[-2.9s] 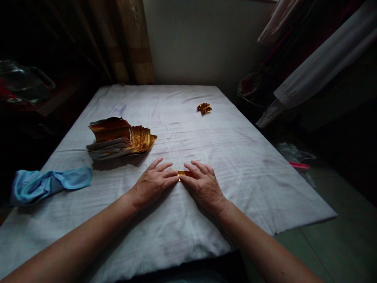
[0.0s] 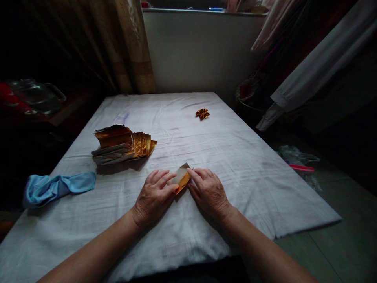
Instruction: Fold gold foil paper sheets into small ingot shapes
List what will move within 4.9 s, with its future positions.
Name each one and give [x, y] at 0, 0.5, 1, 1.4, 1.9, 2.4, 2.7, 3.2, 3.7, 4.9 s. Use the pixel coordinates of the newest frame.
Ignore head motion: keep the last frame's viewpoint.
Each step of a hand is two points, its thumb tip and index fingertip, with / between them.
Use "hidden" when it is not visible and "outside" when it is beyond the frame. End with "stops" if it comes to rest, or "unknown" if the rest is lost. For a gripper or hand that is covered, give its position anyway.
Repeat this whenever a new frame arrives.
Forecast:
left hand: [175, 189]/[177, 189] [177, 195]/[181, 190] [174, 194]/[177, 193] [174, 194]/[176, 195] [175, 193]/[177, 195] [175, 194]/[178, 192] [178, 199]/[183, 191] [179, 198]/[183, 193] [180, 189]/[185, 189] [184, 214]/[182, 190]
right hand: [191, 183]/[187, 170] [187, 198]/[183, 193] [184, 191]/[184, 193] [185, 186]/[186, 189] [185, 185]/[187, 189] [186, 184]/[187, 187] [186, 184]/[187, 188] [189, 182]/[188, 185] [200, 174]/[189, 171] [189, 186]/[191, 186]

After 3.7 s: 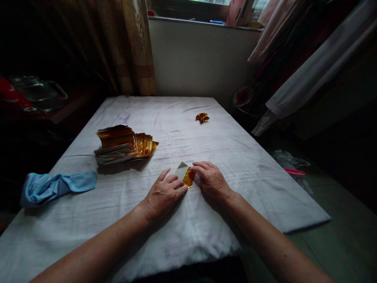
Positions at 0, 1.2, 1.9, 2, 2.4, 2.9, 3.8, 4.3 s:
left hand: [181, 189]/[187, 189] [186, 214]/[183, 191] [189, 211]/[187, 188] [190, 211]/[187, 188] [187, 209]/[185, 190] [180, 192]/[181, 188] [182, 187]/[185, 187] [184, 195]/[187, 190]
right hand: [201, 175]/[190, 172] [191, 186]/[192, 187] [189, 183]/[192, 181] [189, 182]/[192, 180] [199, 179]/[192, 177] [193, 183]/[189, 183] [188, 183]/[189, 184] [188, 183]/[189, 183]

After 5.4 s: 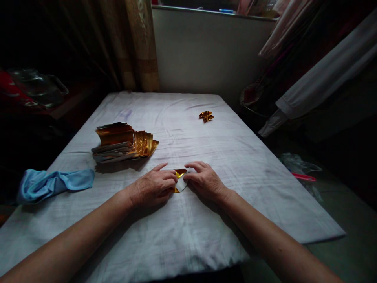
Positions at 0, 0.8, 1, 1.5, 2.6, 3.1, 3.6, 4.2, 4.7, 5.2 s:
gold foil sheet folded into an ingot: [181, 180] [177, 180] [178, 179] [176, 178] [175, 178] [175, 178] [175, 182] [174, 178] stops
left hand: [169, 191]/[174, 193] [170, 192]/[174, 188] [172, 193]/[177, 188] [175, 200]/[180, 191] [175, 201]/[181, 193] [178, 200]/[182, 189] [168, 191]/[171, 187] [165, 185]/[166, 185] [163, 179]/[161, 184] [168, 182]/[172, 177]
right hand: [188, 179]/[184, 178] [187, 182]/[185, 182] [186, 181]/[185, 183] [183, 181]/[183, 181] [183, 179]/[182, 181] [183, 182]/[179, 181] [183, 188]/[178, 182] [184, 183]/[179, 181] [182, 174]/[183, 177] [182, 178]/[179, 174]

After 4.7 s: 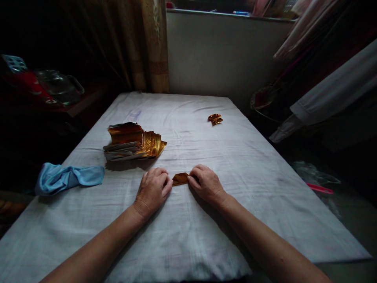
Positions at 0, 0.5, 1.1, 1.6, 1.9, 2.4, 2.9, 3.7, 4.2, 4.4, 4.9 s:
left hand: [170, 180]/[168, 185] [175, 183]/[179, 179] [178, 181]/[175, 180] [173, 192]/[178, 178] [172, 191]/[177, 177] [188, 196]/[189, 178] [173, 198]/[174, 180] [168, 188]/[172, 181] [171, 179]/[170, 178] [172, 181]/[169, 179] [174, 170]/[171, 175]
right hand: [189, 176]/[190, 180] [189, 181]/[186, 176] [184, 182]/[183, 176] [186, 189]/[187, 172] [179, 188]/[178, 172] [184, 192]/[188, 173] [177, 191]/[179, 172] [188, 192]/[186, 176] [191, 182]/[188, 178] [190, 183]/[188, 178] [194, 171]/[193, 174]

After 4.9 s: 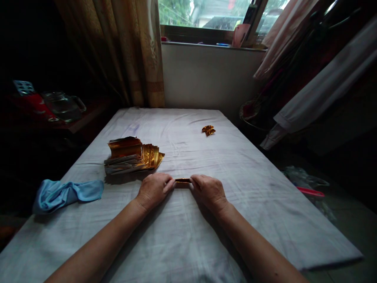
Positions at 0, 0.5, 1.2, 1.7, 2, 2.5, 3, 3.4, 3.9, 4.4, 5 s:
gold foil sheet folded into an ingot: [183, 183] [183, 178] [184, 176] [184, 170] [183, 170] [212, 140] [211, 135] stops
left hand: [172, 181]/[170, 185] [174, 175]/[172, 181] [175, 175]/[173, 178] [174, 177]/[174, 177] [172, 176]/[173, 175] [168, 170]/[167, 174] [169, 170]/[167, 174] [169, 170]/[167, 175] [168, 171]/[168, 176] [150, 176]/[149, 183] [127, 170]/[122, 158]
right hand: [192, 180]/[191, 183] [192, 175]/[188, 177] [193, 175]/[192, 176] [195, 175]/[193, 176] [196, 172]/[193, 172] [221, 143]/[220, 145] [219, 136]/[218, 138] [217, 136]/[218, 135] [215, 144]/[215, 141] [174, 154]/[172, 154] [140, 161]/[134, 162]

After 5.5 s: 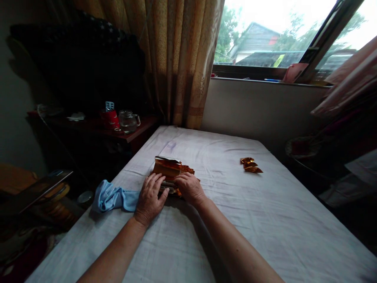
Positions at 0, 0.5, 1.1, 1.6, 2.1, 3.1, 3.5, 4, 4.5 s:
gold foil sheet with white back: [171, 181] [171, 181] [173, 180] [173, 180] [197, 177] [222, 203] [233, 205] [225, 234] [226, 234]
left hand: [166, 188]/[166, 177] [166, 188]/[165, 174] [166, 188]/[164, 173] [167, 189]/[165, 173] [167, 188]/[164, 174] [209, 206]/[208, 197] [221, 198]/[217, 187] [206, 243]/[220, 229] [216, 250]/[222, 254]
right hand: [176, 183]/[172, 184] [179, 183]/[177, 186] [181, 181]/[182, 184] [177, 181]/[186, 187] [211, 188]/[207, 188] [237, 195]/[232, 193] [253, 209]/[244, 204] [253, 260]/[241, 248] [254, 260]/[243, 258]

